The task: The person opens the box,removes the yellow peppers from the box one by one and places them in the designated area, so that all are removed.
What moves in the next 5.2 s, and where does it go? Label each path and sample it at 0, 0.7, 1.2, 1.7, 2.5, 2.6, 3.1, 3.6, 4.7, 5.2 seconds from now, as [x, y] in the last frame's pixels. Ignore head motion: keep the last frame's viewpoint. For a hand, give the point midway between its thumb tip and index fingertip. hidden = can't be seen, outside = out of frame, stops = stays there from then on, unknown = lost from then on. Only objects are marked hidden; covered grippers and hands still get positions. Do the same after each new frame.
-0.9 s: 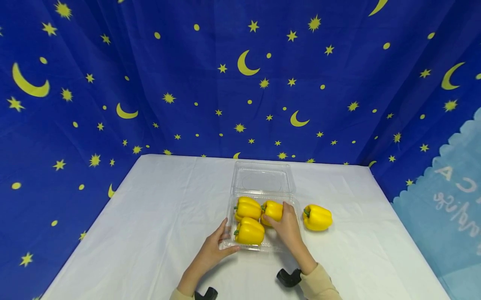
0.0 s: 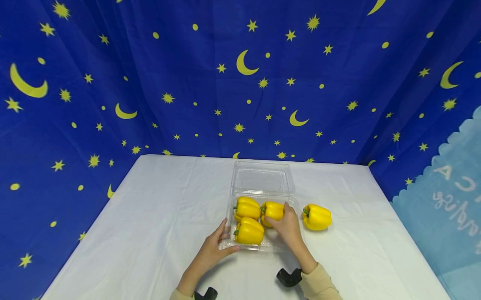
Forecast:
yellow bell pepper: [273, 213] [273, 211] [274, 208] [278, 206] [285, 203] [286, 203] [293, 200] [298, 200] [306, 200] [311, 201]
right hand: [275, 211] [274, 208] [275, 205] [280, 203] [288, 201] [288, 200] [295, 198] [301, 198] [309, 197] [314, 198]

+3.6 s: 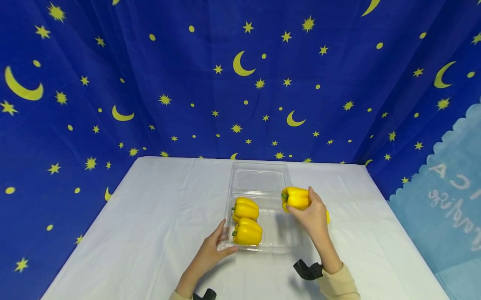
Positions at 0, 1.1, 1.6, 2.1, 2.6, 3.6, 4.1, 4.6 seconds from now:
yellow bell pepper: [295, 200] [304, 200] [309, 200] [310, 201] [314, 201] [325, 200] [329, 201] [334, 202]
right hand: [298, 197] [307, 197] [312, 198] [313, 199] [316, 199] [327, 199] [332, 200] [338, 201]

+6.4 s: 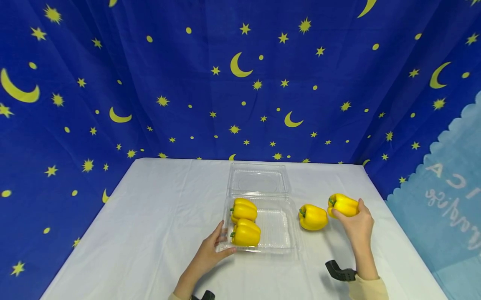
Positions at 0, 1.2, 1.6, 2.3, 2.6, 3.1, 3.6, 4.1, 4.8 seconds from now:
yellow bell pepper: [343, 207] [343, 212] [343, 215] stops
right hand: [347, 206] [347, 212] [347, 215] [346, 216] [347, 217] [347, 216] [348, 214] [352, 212] [342, 205]

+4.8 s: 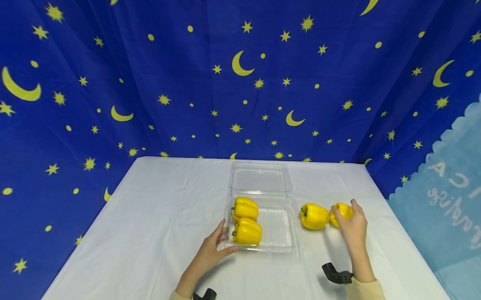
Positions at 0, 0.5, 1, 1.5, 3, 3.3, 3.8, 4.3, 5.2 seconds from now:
right hand: [344, 204] [329, 203] [317, 202] unknown

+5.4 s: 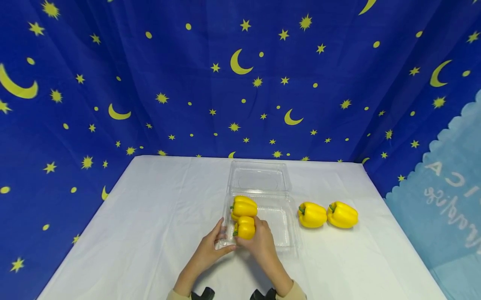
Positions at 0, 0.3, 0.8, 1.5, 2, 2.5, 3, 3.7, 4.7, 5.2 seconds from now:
yellow bell pepper: [246, 228] [247, 228] [249, 223] [260, 218] [269, 216] [281, 210] [287, 209] [292, 209] [298, 210] [301, 211]
right hand: [241, 230] [245, 227] [245, 222] [256, 215] [267, 214] [281, 208] [287, 207] [292, 208] [299, 209] [301, 210]

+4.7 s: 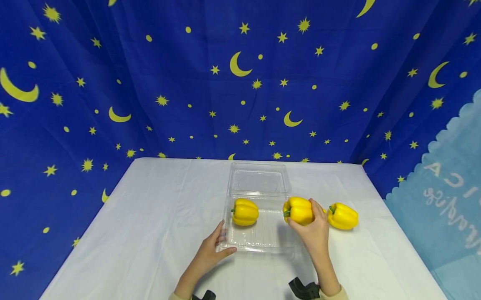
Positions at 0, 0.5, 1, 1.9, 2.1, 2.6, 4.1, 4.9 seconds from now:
yellow bell pepper: [298, 211] [301, 212] [302, 213] [307, 216] [308, 217] [311, 218] [319, 226] [319, 231]
right hand: [299, 210] [301, 211] [302, 212] [307, 215] [307, 216] [310, 218] [318, 224] [317, 229]

